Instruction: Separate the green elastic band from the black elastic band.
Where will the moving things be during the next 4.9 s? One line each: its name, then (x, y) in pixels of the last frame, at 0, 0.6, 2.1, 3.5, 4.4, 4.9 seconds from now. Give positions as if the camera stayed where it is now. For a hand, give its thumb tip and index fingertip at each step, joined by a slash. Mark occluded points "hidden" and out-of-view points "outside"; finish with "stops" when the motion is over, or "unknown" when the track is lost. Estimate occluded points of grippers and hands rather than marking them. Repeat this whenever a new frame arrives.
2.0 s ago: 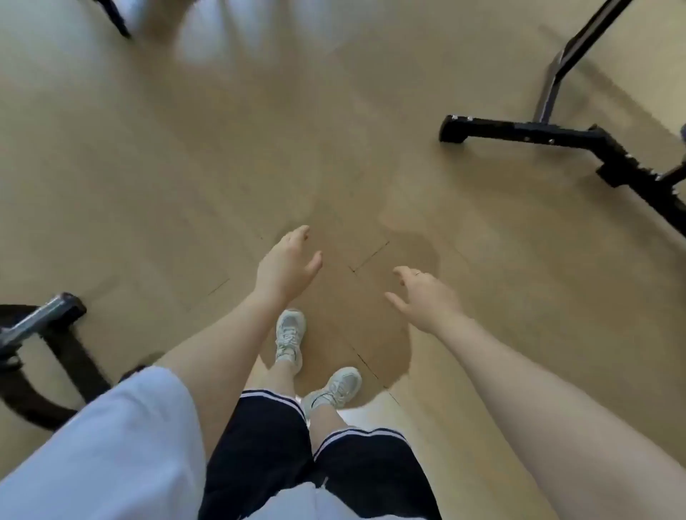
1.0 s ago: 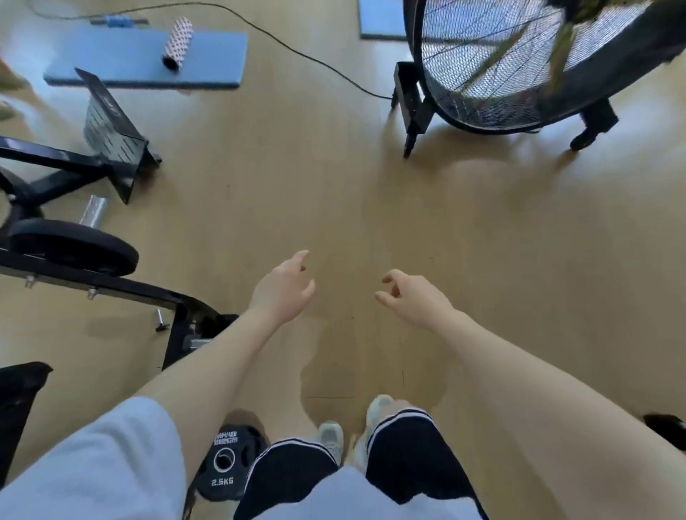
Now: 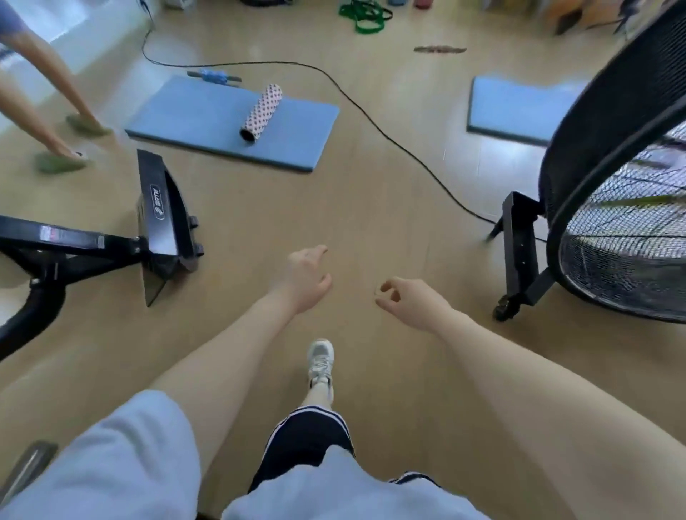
left hand: (325, 275)/(319, 247) (373, 78)/(374, 66) outside outside (363, 6)/(362, 7) (364, 11)/(366, 11)
right hand: (375, 296)/(381, 288) (412, 98)/(417, 103) outside outside (373, 9)/(373, 12) (371, 17)/(372, 20)

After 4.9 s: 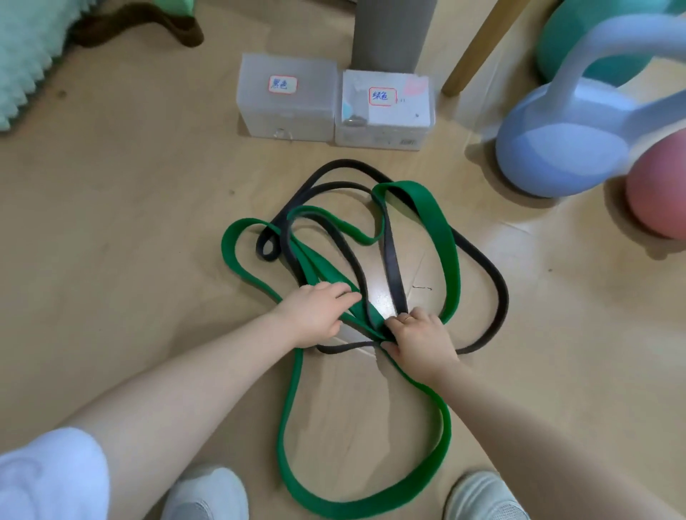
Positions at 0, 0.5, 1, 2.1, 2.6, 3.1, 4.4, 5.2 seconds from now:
green elastic band: (362, 314) (369, 324) (362, 340) (355, 316) (355, 319) (351, 313) (280, 380) (349, 327)
black elastic band: (388, 263) (373, 271) (361, 299) (390, 287) (406, 303) (376, 312) (263, 295) (428, 344)
left hand: (344, 312)/(362, 284) (304, 337)/(324, 328) (320, 369)/(313, 366) (318, 244)/(322, 234) (309, 234)/(318, 220) (305, 236)/(304, 237) (226, 286)/(237, 261) (310, 291)/(308, 267)
right hand: (380, 336)/(385, 324) (398, 297)/(407, 305) (389, 397)/(423, 391) (418, 265)/(420, 259) (410, 273)/(403, 248) (383, 254)/(391, 254) (254, 287)/(242, 258) (526, 314)/(517, 277)

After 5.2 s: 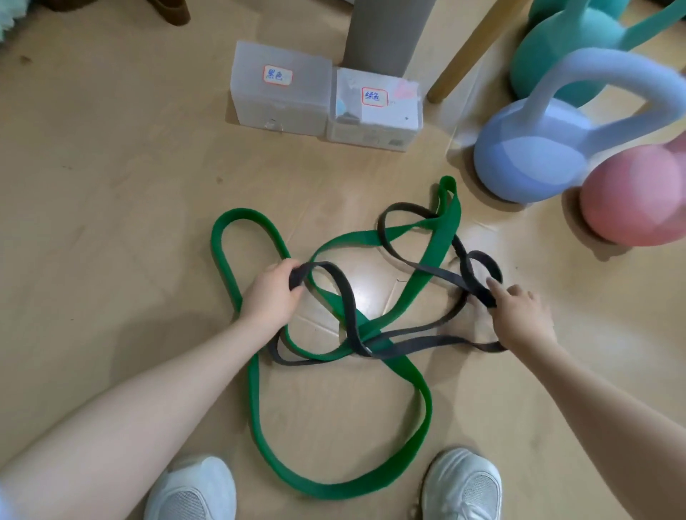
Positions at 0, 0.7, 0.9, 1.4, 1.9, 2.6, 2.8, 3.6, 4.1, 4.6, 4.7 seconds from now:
green elastic band: (341, 316) (354, 319) (359, 326) (361, 328) (369, 332) (298, 291) (340, 289) (311, 258) (339, 283) (335, 327) (335, 330)
black elastic band: (413, 332) (439, 312) (457, 330) (462, 335) (464, 339) (464, 311) (461, 331) (472, 330) (459, 339) (462, 332) (463, 332)
left hand: (303, 281)/(300, 258) (349, 306)/(358, 289) (343, 335)/(357, 315) (349, 325)/(369, 305) (352, 313)/(350, 309) (275, 295)/(283, 276) (335, 290)/(336, 271) (355, 252)/(356, 244) (316, 285)/(331, 271) (387, 271)/(386, 246) (385, 260)/(381, 255)
right hand: (499, 305)/(492, 272) (450, 318)/(439, 310) (513, 361)/(501, 356) (384, 356)/(376, 329) (465, 385)/(453, 362) (441, 325)/(429, 313) (432, 278)/(423, 255) (510, 265)/(504, 266) (493, 292)/(486, 291) (418, 255)/(422, 239) (417, 248)/(422, 243)

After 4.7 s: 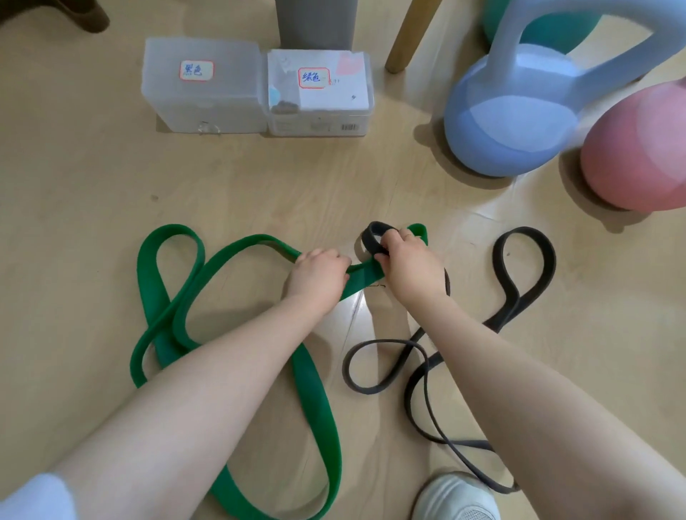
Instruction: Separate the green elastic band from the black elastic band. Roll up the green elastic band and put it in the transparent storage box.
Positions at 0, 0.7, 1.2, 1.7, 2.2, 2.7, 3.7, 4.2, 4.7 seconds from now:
green elastic band: (295, 352) (295, 335) (245, 355) (53, 444) (32, 458) (80, 425) (86, 292) (124, 306) hidden
left hand: (346, 266)/(344, 258) (320, 266)/(329, 262) (238, 258)/(256, 248) outside outside unknown
right hand: (380, 248)/(387, 241) (397, 255)/(412, 241) (330, 241)/(320, 202) (23, 144)/outside outside (118, 189)/(99, 157) outside (116, 144)/(94, 103) unknown

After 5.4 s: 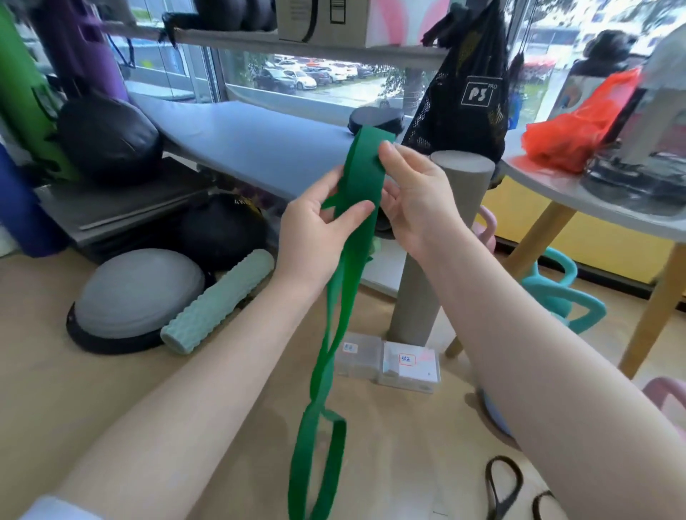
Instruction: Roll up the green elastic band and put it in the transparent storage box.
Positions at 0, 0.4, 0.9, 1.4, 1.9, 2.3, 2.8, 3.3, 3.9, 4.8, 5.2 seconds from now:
green elastic band: (334, 327) (365, 386) (350, 420) (330, 421) (361, 400) (349, 336) (262, 430) (289, 435) stops
black elastic band: (509, 491) (509, 491) (509, 491) (509, 491) (509, 491) (509, 491) (509, 491) (509, 491) (509, 491) outside outside
left hand: (367, 205)/(353, 167) (347, 299)/(342, 283) (333, 351)/(327, 339) (301, 340)/(293, 327) (279, 334)/(269, 323) (237, 325)/(228, 326) (191, 426)/(180, 426) (252, 437)/(236, 425) (376, 479)/(382, 468) outside outside/(403, 517)
right hand: (378, 148)/(367, 152) (359, 270)/(354, 270) (354, 357)/(352, 354) (338, 413)/(329, 395) (372, 401)/(365, 395) (359, 327)/(341, 320) (281, 441)/(282, 423) (300, 457)/(312, 434) outside outside outside

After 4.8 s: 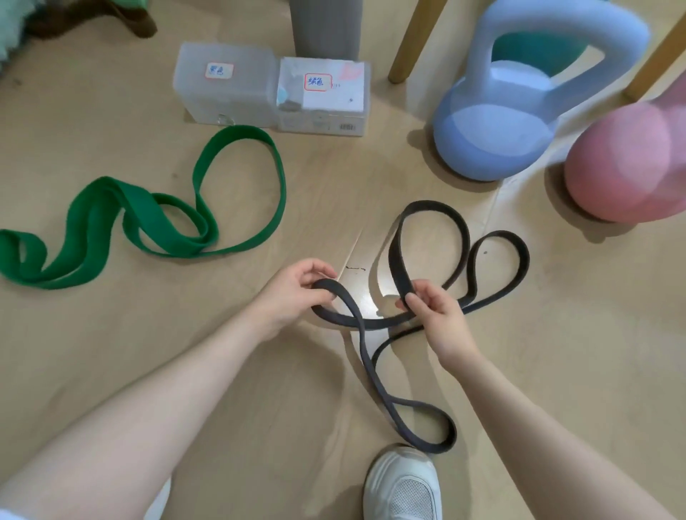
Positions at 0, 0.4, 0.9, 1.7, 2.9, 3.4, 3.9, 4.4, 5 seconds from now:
black elastic band: (413, 316) (384, 316) (389, 318) (388, 307) hidden hidden hidden hidden hidden
left hand: (334, 296)/(338, 279) (285, 294)/(304, 279) (325, 349)/(346, 327) (353, 289)/(347, 273) unknown
right hand: (408, 295)/(399, 292) (442, 296)/(446, 280) (415, 364)/(407, 361) (403, 303)/(398, 298) unknown

